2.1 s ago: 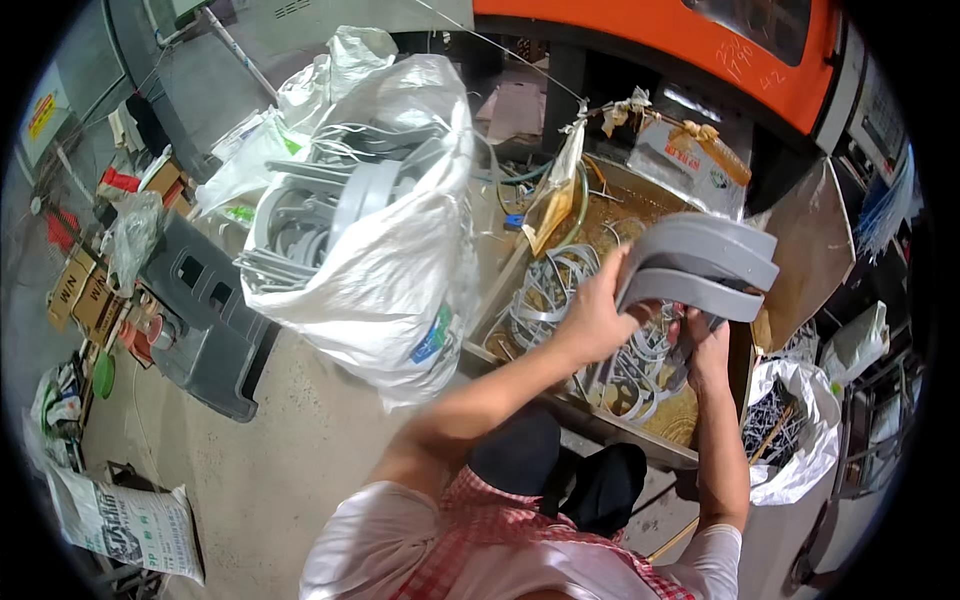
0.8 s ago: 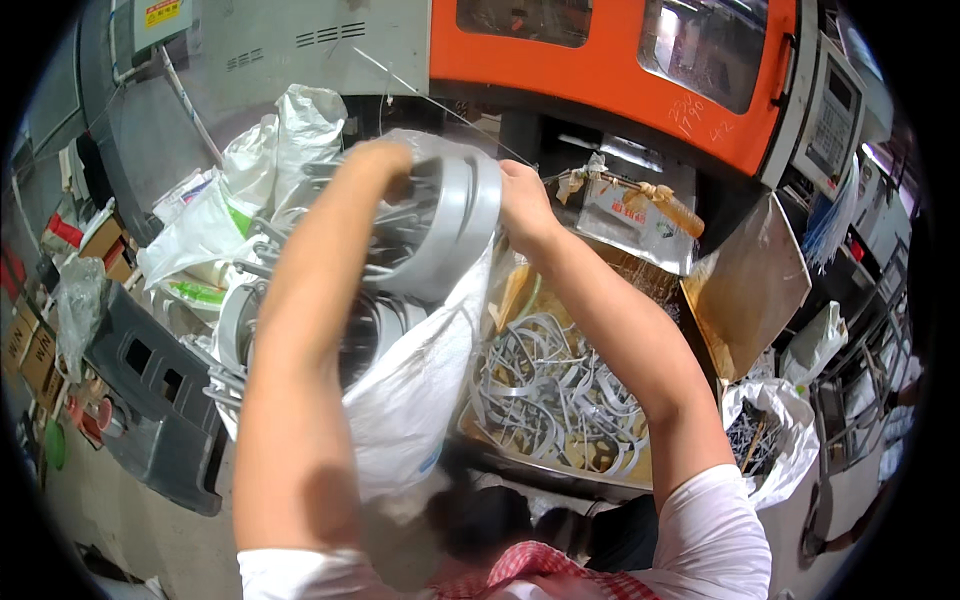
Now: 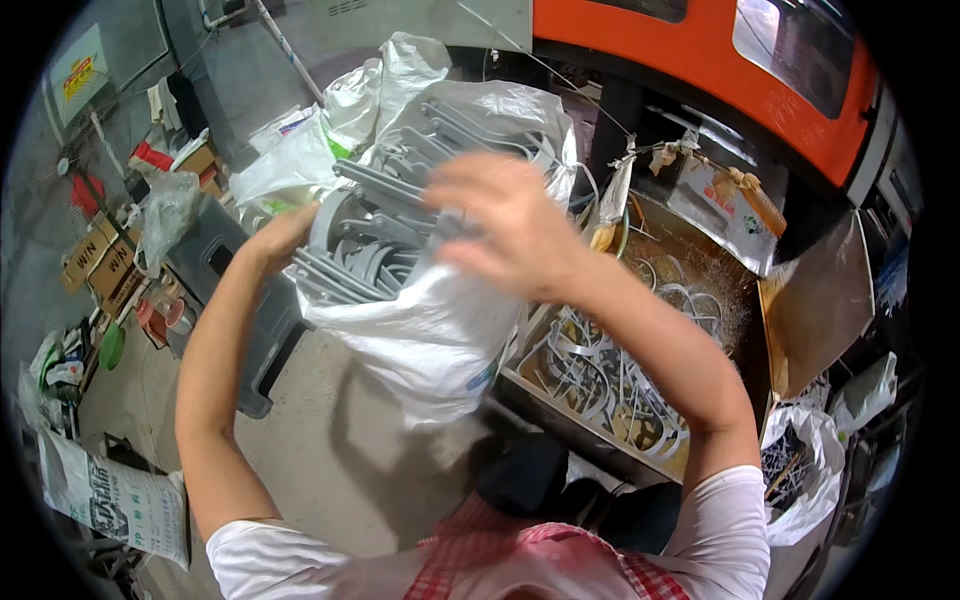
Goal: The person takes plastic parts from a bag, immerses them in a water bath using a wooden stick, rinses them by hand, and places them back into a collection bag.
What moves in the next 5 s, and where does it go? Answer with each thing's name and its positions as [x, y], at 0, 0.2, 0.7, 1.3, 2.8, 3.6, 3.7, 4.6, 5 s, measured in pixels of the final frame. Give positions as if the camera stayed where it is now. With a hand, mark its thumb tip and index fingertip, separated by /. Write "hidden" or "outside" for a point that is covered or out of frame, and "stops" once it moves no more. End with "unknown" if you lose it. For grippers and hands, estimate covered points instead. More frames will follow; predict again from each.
white woven sack with blue-green logo: [427, 277] [438, 263] [437, 268] [430, 258] [457, 286] stops
long wooden stick: [785, 474] [785, 474] [785, 474] [785, 474] [785, 474] [752, 552] [745, 554] [720, 393] [726, 414]
left hand: [316, 204]/[324, 221] [330, 213]/[336, 216] [300, 180]/[301, 175] [281, 287]/[298, 272] [663, 433]/[663, 431] [655, 450]/[656, 444] [654, 452]/[656, 446] [650, 440]/[651, 433] [641, 447]/[646, 437]
right hand: [454, 241]/[451, 193] [417, 301]/[438, 280] [417, 291]/[456, 281] [411, 335]/[431, 308] [707, 494]/[727, 487] outside outside [705, 477]/[718, 454] [691, 544]/[706, 529]

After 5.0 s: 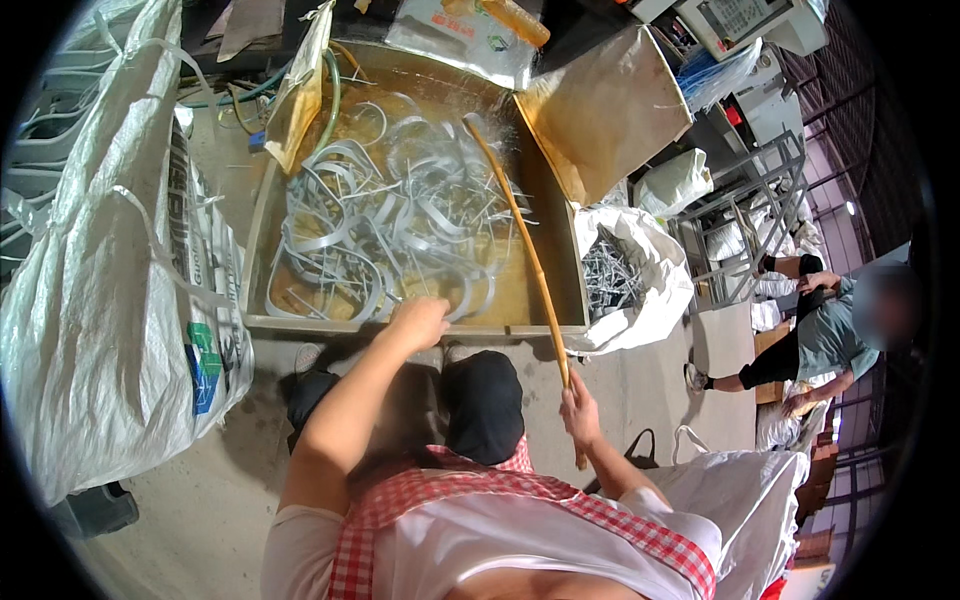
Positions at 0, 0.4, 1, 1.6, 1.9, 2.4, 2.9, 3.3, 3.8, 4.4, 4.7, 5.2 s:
long wooden stick: [540, 277] [539, 300] [562, 229] [563, 223] [592, 249] [587, 253] [602, 364] [638, 417] [621, 367] [614, 338] stops
stack of grey curved plastic parts: hidden hidden hidden hidden hidden hidden hidden hidden hidden [447, 263] [445, 259] [456, 234]
left hand: [444, 325]/[444, 310] [449, 328]/[447, 311] [451, 325]/[451, 309] [456, 329]/[452, 318] [458, 339]/[456, 322] [450, 332]/[446, 320] [448, 335]/[448, 321] [443, 344]/[444, 327] [433, 342]/[426, 329] [429, 332]/[427, 314] [431, 325]/[433, 305] [435, 318]/[433, 297]
right hand: [565, 392]/[571, 370] [564, 396]/[567, 376] [575, 290]/[577, 278] [600, 282]/[596, 258] [639, 332]/[637, 310] [604, 347]/[610, 327] [624, 500]/[628, 511] [603, 491]/[594, 504] [597, 406]/[601, 410] [465, 281]/[504, 269] [458, 283]/[494, 277] [464, 266]/[479, 257]

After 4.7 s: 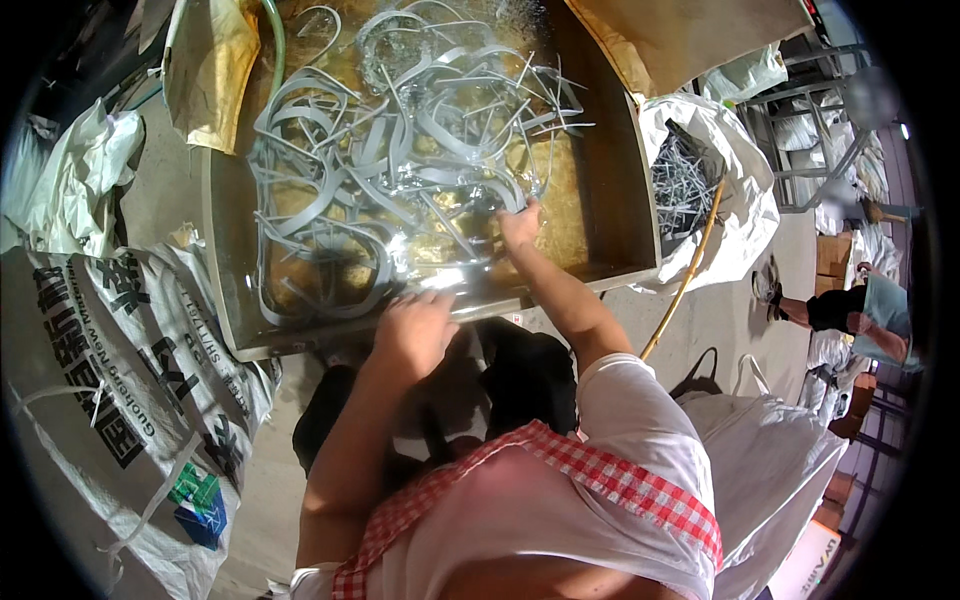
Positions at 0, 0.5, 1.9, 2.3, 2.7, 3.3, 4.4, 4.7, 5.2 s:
stack of grey curved plastic parts: [473, 183] [480, 152] [367, 205] [418, 183] [412, 165] [290, 163] [420, 195] [447, 192] [468, 201]
left hand: [451, 326]/[450, 295] [455, 314]/[449, 282] [357, 223]/[331, 206] [391, 211]/[366, 192] [360, 191]/[375, 194] [354, 185]/[323, 173] [384, 225]/[380, 194] [421, 240]/[390, 199] [407, 215]/[422, 210]
right hand: [494, 211]/[540, 195] [497, 193]/[516, 178] [504, 161]/[509, 157] [525, 197]/[532, 181] [445, 227]/[463, 188] [460, 209]/[467, 192] [456, 214]/[449, 206] [443, 220]/[447, 209] [434, 227]/[472, 207]

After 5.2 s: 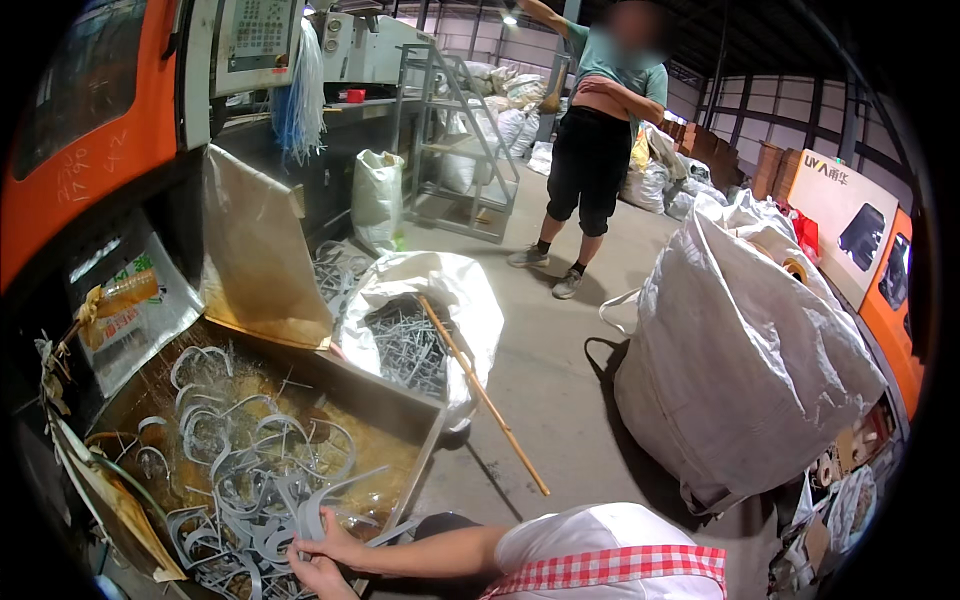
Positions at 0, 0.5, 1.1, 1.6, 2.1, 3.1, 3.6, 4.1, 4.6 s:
stack of grey curved plastic parts: [307, 510] [303, 491] [287, 521] [282, 520] [274, 522] [253, 563] [276, 588] [247, 590] [239, 594]
grey curved plastic part: hidden hidden hidden hidden hidden hidden [228, 480] [234, 477] [268, 490]
left hand: [288, 546]/[294, 536] [298, 535]/[289, 533] [341, 536]/[319, 526] [334, 539]/[314, 526] [339, 546]/[304, 520] [295, 584]/[280, 570] outside outside [267, 570]/[243, 560]
right hand: [298, 540]/[310, 511] [295, 528]/[303, 491] [292, 530]/[289, 507] [290, 524]/[284, 507] [290, 518]/[280, 508] [309, 483]/[308, 492] [284, 480]/[287, 494] [267, 477]/[264, 479] [266, 455]/[254, 446]

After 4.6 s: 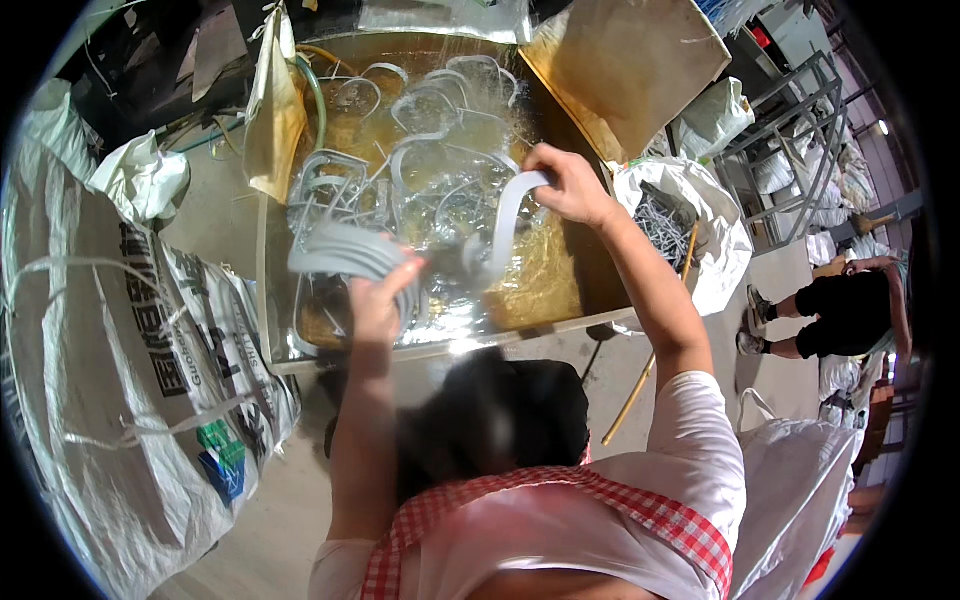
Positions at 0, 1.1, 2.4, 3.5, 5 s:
stack of grey curved plastic parts: [353, 258] [459, 249] [407, 212] [456, 229] hidden
left hand: [415, 266]/[397, 236] [387, 240]/[378, 223] [421, 271]/[402, 244] [363, 283]/[359, 237] outside
right hand: [536, 189]/[533, 173] [495, 239]/[479, 215] [535, 295]/[524, 283] [501, 289]/[511, 238] [159, 57]/[173, 25]

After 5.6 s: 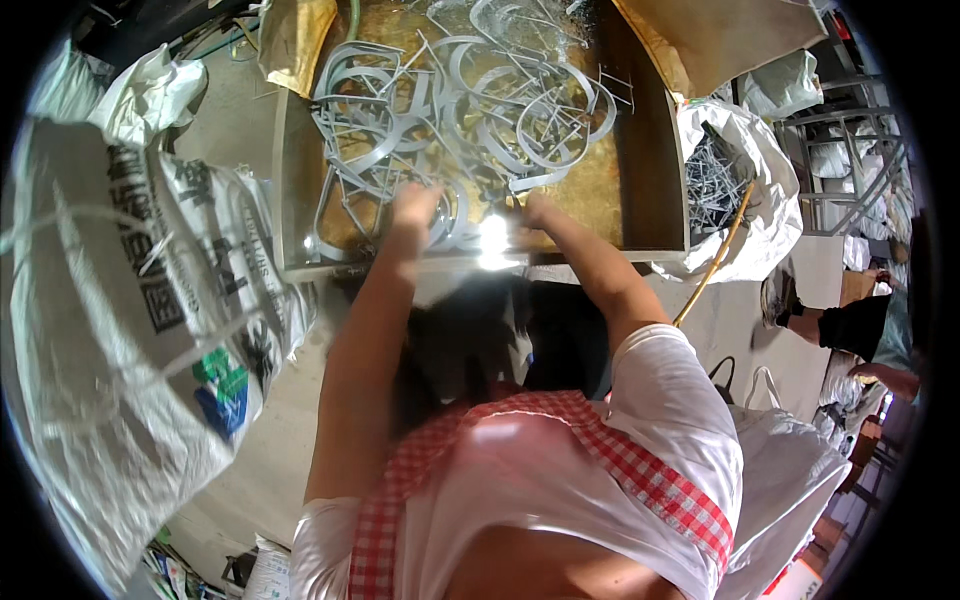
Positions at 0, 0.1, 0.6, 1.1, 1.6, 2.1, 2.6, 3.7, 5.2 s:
bunch of grey U-shaped plastic parts: [442, 217] [453, 212] [466, 224] [501, 105] [492, 103] [570, 83] [494, 108] [576, 75] [397, 122]
left hand: [445, 187]/[436, 185] [460, 202]/[449, 204] [462, 225]/[439, 204] [518, 161]/[480, 110] [451, 142]/[454, 143] [457, 137]/[470, 146] [474, 132]/[485, 131] [477, 179]/[486, 139] [439, 128]/[436, 106]
right hand: [502, 223]/[523, 221] [507, 222]/[525, 225] [485, 197]/[486, 200] [548, 125]/[545, 102] [540, 115]/[551, 91] [633, 113]/[620, 99] [585, 124]/[549, 117] [551, 115]/[561, 94] [604, 123]/[612, 110]

